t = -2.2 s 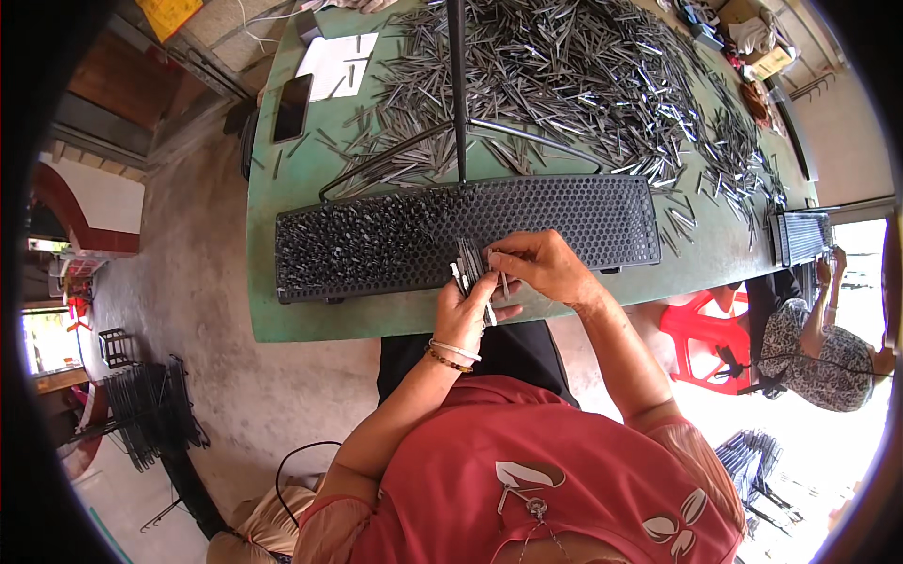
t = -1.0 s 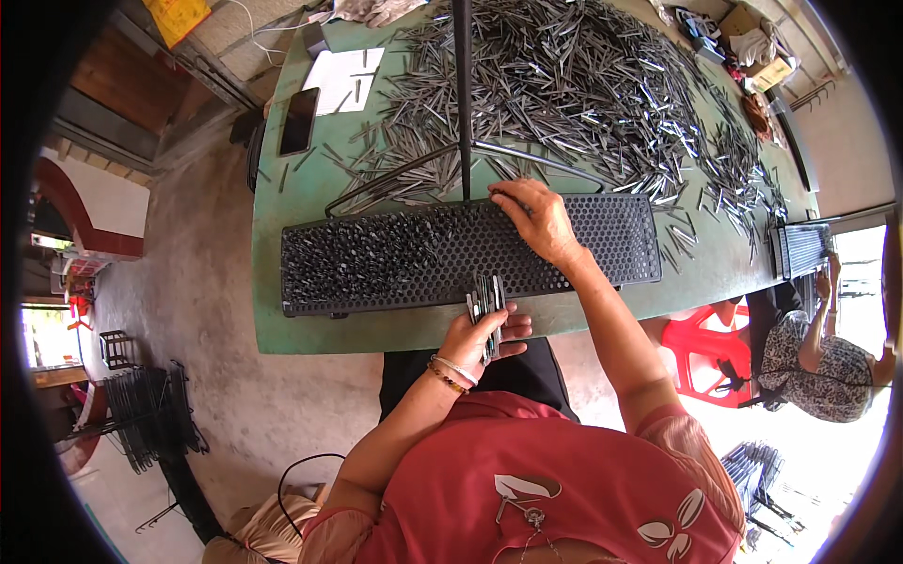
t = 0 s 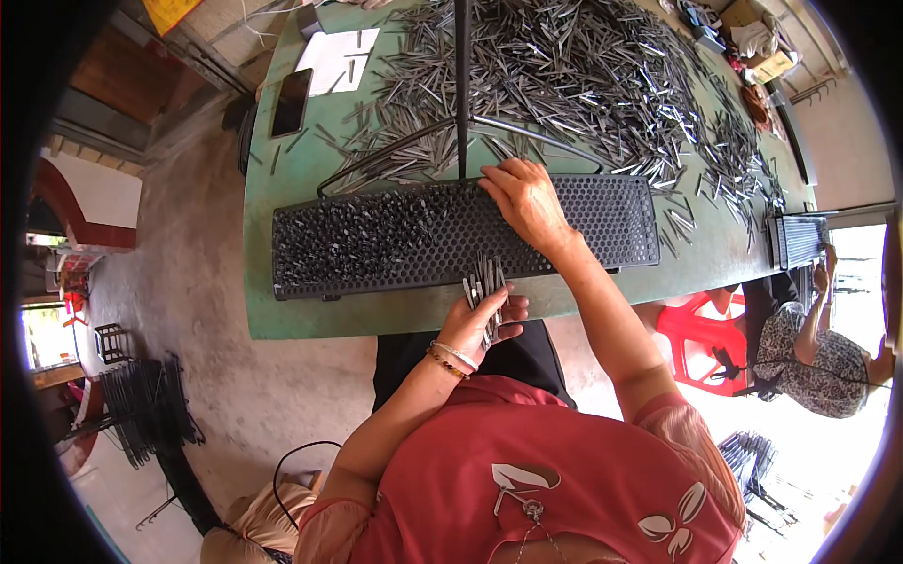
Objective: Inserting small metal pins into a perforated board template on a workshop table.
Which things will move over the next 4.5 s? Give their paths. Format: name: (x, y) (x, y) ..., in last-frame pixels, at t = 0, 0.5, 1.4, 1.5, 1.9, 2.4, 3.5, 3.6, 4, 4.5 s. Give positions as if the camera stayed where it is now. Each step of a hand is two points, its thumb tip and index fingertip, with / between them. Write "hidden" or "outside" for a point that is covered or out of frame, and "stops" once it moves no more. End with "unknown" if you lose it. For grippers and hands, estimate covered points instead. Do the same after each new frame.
right hand: (491, 184)/(489, 169) (494, 261)/(496, 253) (481, 184)/(489, 173) (480, 189)/(487, 176) (485, 195)/(487, 182) (488, 192)/(490, 179) (494, 268)/(495, 262) (496, 257)/(497, 251) (488, 183)/(491, 171) (494, 184)/(498, 173)

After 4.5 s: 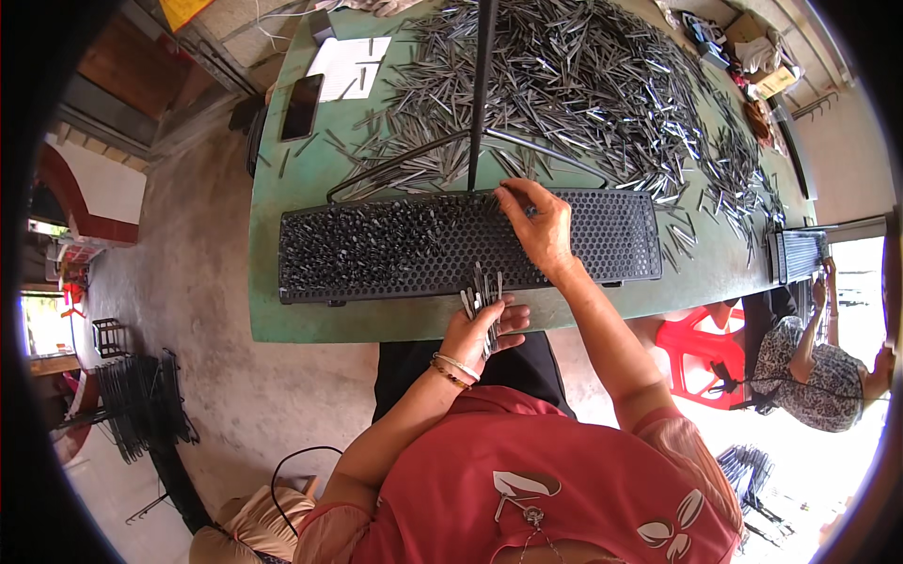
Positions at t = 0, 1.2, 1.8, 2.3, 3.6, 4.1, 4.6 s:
bundle of metal pins: (484, 302) (479, 297) (481, 306) (480, 303) (469, 309) (455, 296) (459, 298)
left hand: (499, 301)/(512, 299) (497, 299)/(510, 295) (497, 301)/(512, 300) (493, 301)/(507, 307) (479, 308)/(498, 305) (463, 301)/(482, 300) (466, 300)/(486, 302)
right hand: (502, 197)/(506, 186) (498, 269)/(501, 262) (486, 205)/(491, 195) (478, 212)/(483, 199) (489, 267)/(484, 265) (478, 212)/(484, 204) (472, 219)/(477, 207)

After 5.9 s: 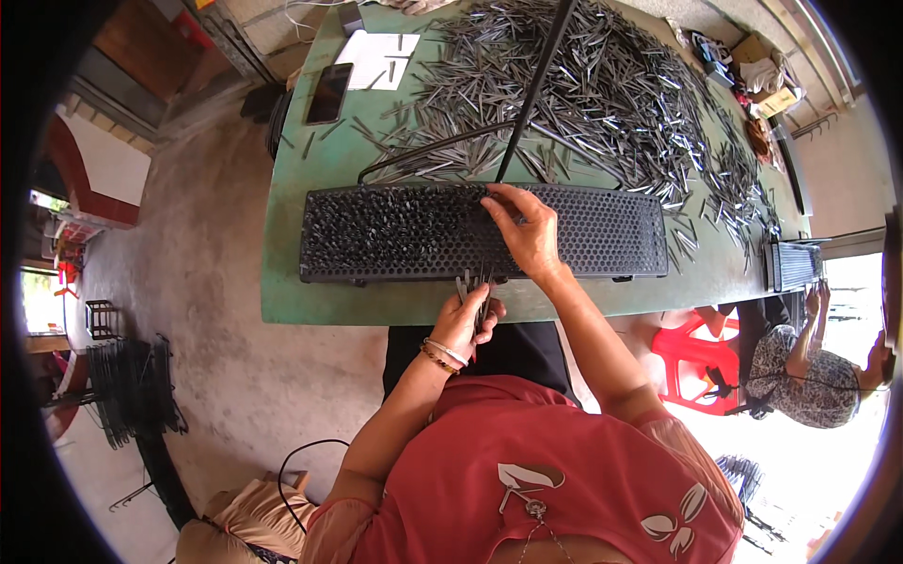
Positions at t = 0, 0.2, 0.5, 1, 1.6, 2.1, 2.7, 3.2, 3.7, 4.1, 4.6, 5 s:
few metal pins: hidden hidden hidden hidden hidden hidden hidden (488, 274) (497, 252) hidden hidden hidden
left hand: (484, 286)/(499, 290) (482, 287)/(494, 295) (481, 282)/(496, 286) (486, 286)/(500, 287) (486, 290)/(498, 285) (486, 286)/(498, 278) (483, 297)/(493, 293) (479, 284)/(494, 281) (473, 282)/(484, 280) (481, 290)/(492, 288) stops
right hand: (489, 205)/(495, 188) (481, 212)/(484, 194) (488, 231)/(490, 220) (503, 204)/(505, 186) (491, 219)/(490, 203) (489, 250)/(492, 246) (479, 213)/(481, 201) (488, 259)/(490, 253) (508, 232)/(505, 228) (493, 211)/(496, 200) (489, 219)/(489, 205) (490, 224)/(488, 211)

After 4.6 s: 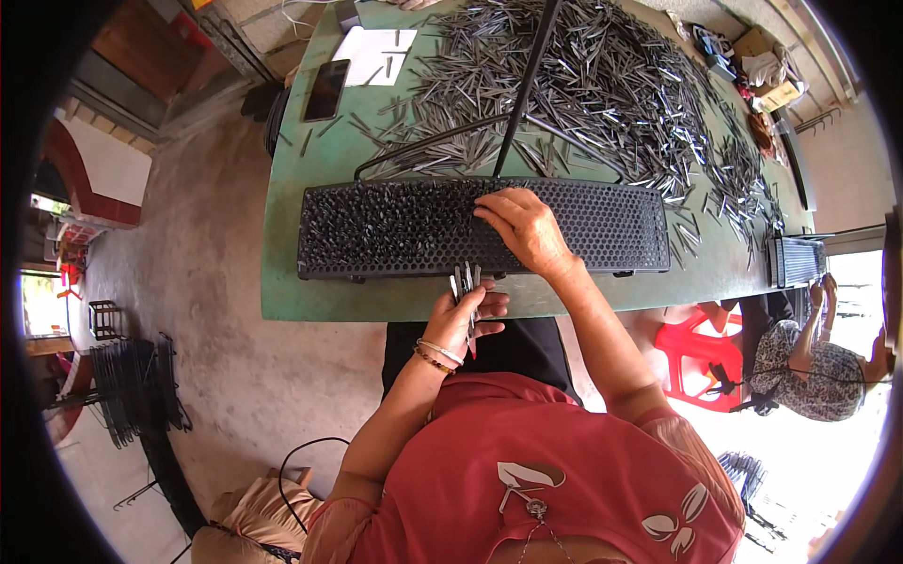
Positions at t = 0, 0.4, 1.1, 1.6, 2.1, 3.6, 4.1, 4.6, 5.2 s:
right hand: (486, 214)/(486, 200) (488, 219)/(486, 205) (493, 234)/(494, 230) (511, 217)/(510, 211) (495, 204)/(495, 194) (496, 263)/(494, 263) (488, 213)/(491, 203) (486, 225)/(486, 212) (481, 272)/(482, 265)

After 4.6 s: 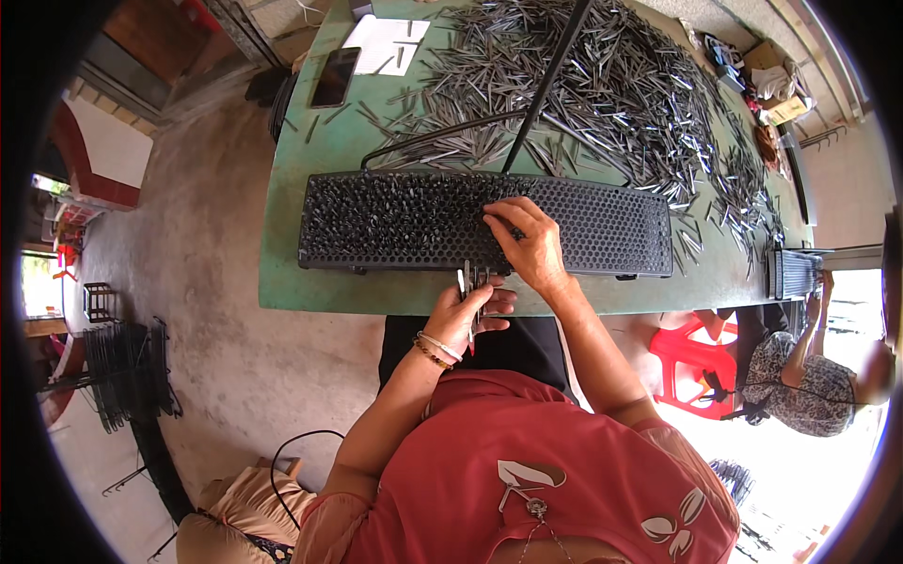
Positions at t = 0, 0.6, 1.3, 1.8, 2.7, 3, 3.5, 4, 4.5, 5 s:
bundle of metal pins: (471, 289) (467, 291) (445, 290) (439, 287) (453, 287) (454, 288) (455, 288) (458, 288) (469, 296) (473, 305)
left hand: (488, 286)/(502, 281) (488, 289)/(504, 278) (464, 279)/(484, 276) (456, 273)/(473, 269) (475, 283)/(485, 279) (476, 283)/(486, 280) (477, 284)/(490, 281) (478, 285)/(490, 283) (484, 293)/(498, 289) (484, 297)/(506, 294)
right hand: (493, 221)/(494, 208) (486, 268)/(487, 261) (494, 236)/(492, 233) (479, 234)/(476, 231) (480, 223)/(480, 210) (483, 231)/(480, 216) (478, 231)/(476, 215) (480, 232)/(477, 215) (478, 239)/(473, 221) (487, 263)/(485, 257)

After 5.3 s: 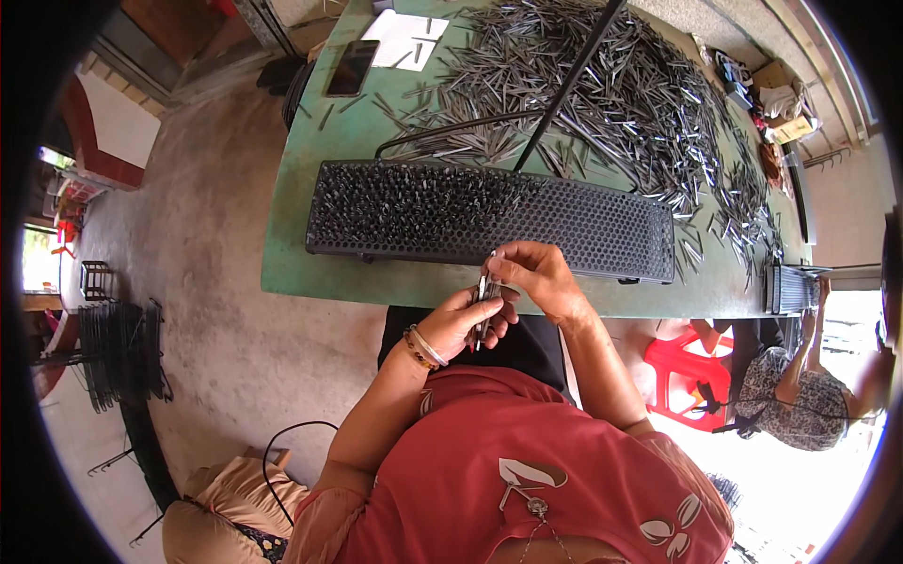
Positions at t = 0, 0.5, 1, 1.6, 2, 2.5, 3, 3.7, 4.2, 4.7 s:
bundle of metal pins: (483, 300) (465, 308) (462, 301) (454, 300) (456, 303) (459, 303) (463, 305) (453, 308) stops
left hand: (498, 301)/(516, 301) (474, 295)/(492, 294) (469, 288)/(489, 285) (466, 281)/(484, 276) (471, 287)/(489, 282) (473, 293)/(486, 277) (475, 295)/(489, 280) (458, 300)/(477, 284) (458, 297)/(479, 288) (462, 288)/(481, 283)
right hand: (496, 262)/(491, 266) (469, 222)/(474, 205) (468, 231)/(469, 218) (480, 261)/(481, 255) (485, 223)/(486, 205) (477, 233)/(477, 216) (479, 239)/(478, 223) (459, 226)/(463, 207) (450, 238)/(452, 224) (466, 277)/(467, 269)

